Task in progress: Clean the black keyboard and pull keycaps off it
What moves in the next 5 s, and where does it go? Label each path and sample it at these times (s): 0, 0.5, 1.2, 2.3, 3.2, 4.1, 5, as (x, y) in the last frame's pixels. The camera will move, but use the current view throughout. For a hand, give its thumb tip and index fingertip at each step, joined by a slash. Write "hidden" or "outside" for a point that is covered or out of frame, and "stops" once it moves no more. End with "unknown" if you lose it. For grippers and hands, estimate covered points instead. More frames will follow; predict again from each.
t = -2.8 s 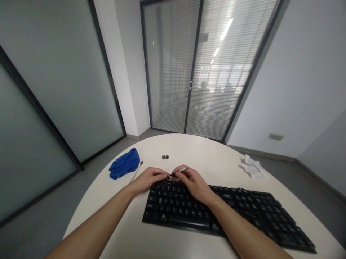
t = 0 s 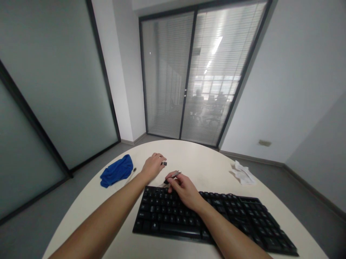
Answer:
wire keycap puller with black handle: (169, 179) (176, 175) (170, 179) (173, 177) stops
black keycap: hidden hidden hidden (167, 185) (165, 181) (161, 179) (172, 166)
left hand: (164, 165)/(167, 161) (165, 175)/(167, 176) (163, 191)/(171, 188) (167, 183)/(172, 183) (167, 179)/(168, 180) (162, 179)/(165, 179) (174, 170)/(175, 171)
right hand: (169, 178)/(166, 180) (177, 169)/(174, 174) (169, 177)/(167, 182) (172, 173)/(170, 176) (171, 176)/(168, 179) (173, 172)/(170, 177) (173, 172)/(171, 177)

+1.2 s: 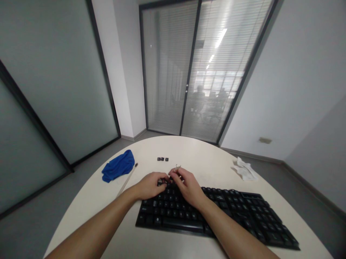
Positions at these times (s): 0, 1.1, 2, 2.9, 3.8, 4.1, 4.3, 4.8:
wire keycap puller with black handle: (173, 175) (175, 173) (174, 174) (175, 174) (176, 173) (180, 170) (185, 169) (185, 169)
black keycap: hidden (170, 180) (168, 176) (163, 174) (174, 162) (173, 160) (170, 159) (170, 159)
left hand: (165, 186)/(173, 184) (169, 178)/(174, 179) (169, 175)/(170, 176) (163, 175)/(166, 175) (175, 166)/(176, 167) (172, 161)/(174, 159) (170, 160)/(171, 158) (168, 160)/(169, 158)
right hand: (172, 173)/(170, 178) (175, 169)/(172, 172) (174, 171)/(170, 174) (175, 168)/(172, 172) (176, 167)/(174, 173) (181, 164)/(177, 168) (188, 160)/(182, 165) (187, 160)/(182, 166)

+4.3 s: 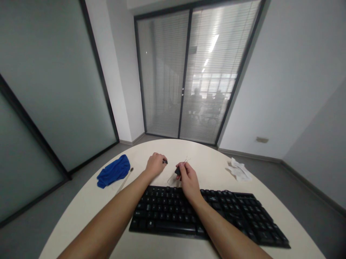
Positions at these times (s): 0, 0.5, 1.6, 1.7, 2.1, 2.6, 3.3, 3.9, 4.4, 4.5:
wire keycap puller with black handle: (178, 171) (178, 172) (174, 174) (173, 174) (170, 177) (170, 178) (176, 176) (176, 175) (174, 178) (173, 179)
left hand: (165, 163)/(167, 162) (164, 164)/(165, 162) (164, 170)/(167, 169) (165, 176)/(167, 177) (164, 185)/(170, 187) (164, 186)/(170, 187) (166, 191)/(171, 187) stops
right hand: (180, 162)/(176, 168) (179, 163)/(176, 169) (174, 167)/(171, 172) (174, 166)/(171, 172) (169, 171)/(168, 179) (167, 181)/(165, 184) (174, 178)/(171, 177) (174, 175)/(172, 175) (172, 182)/(168, 183) (170, 184)/(166, 185)

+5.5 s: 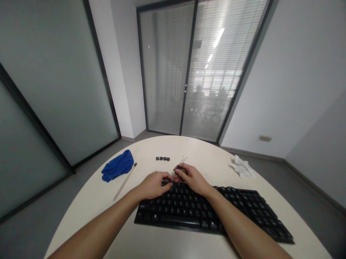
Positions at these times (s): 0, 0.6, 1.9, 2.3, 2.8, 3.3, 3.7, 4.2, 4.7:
wire keycap puller with black handle: (179, 169) (180, 170) (184, 166) (184, 165) (185, 166) (185, 166) (183, 167) (179, 170) (183, 170)
black keycap: hidden (174, 178) (166, 175) (175, 167) (173, 158) stops
left hand: (172, 184)/(174, 182) (173, 178)/(177, 179) (167, 176)/(169, 176) (175, 169)/(176, 170) (173, 160)/(175, 160) (170, 159)/(173, 156) (171, 173)/(173, 171) (173, 178)/(175, 182) (175, 185)/(180, 184)
right hand: (176, 170)/(174, 173) (175, 172)/(174, 172) (180, 163)/(181, 169) (180, 163)/(180, 168) (180, 163)/(180, 168) (181, 163)/(181, 168) (179, 165)/(179, 170) (176, 173)/(176, 177) (179, 169)/(180, 175)

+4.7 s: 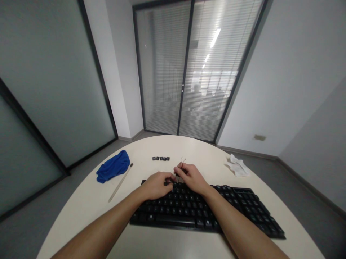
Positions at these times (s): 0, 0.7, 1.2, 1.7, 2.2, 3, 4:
black keycap: hidden hidden (176, 180) (174, 178) (169, 173) (170, 174) (175, 159)
left hand: (171, 185)/(176, 183) (176, 180)/(176, 185) (175, 180)/(178, 180) (173, 180)/(176, 178) (169, 175)/(171, 172) (168, 174)/(170, 175) (174, 161)/(175, 161)
right hand: (175, 169)/(176, 175) (176, 166)/(176, 172) (175, 168)/(175, 173) (175, 168)/(175, 174) (177, 164)/(177, 170) (179, 162)/(177, 168) (179, 161)/(178, 169)

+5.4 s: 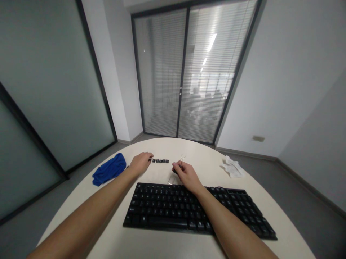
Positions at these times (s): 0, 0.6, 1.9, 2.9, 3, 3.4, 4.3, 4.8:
left hand: (150, 161)/(153, 158) (164, 163)/(167, 159) (166, 182)/(170, 184) (170, 184)/(173, 186) (170, 185)/(173, 186) (170, 188)/(177, 186) (175, 185)/(179, 183) (174, 178)/(177, 181)
right hand: (174, 163)/(173, 171) (173, 164)/(173, 171) (174, 164)/(173, 172) (173, 172)/(174, 179) (174, 171)/(174, 179) (173, 173)/(174, 179) (176, 168)/(176, 176) (176, 168)/(175, 175)

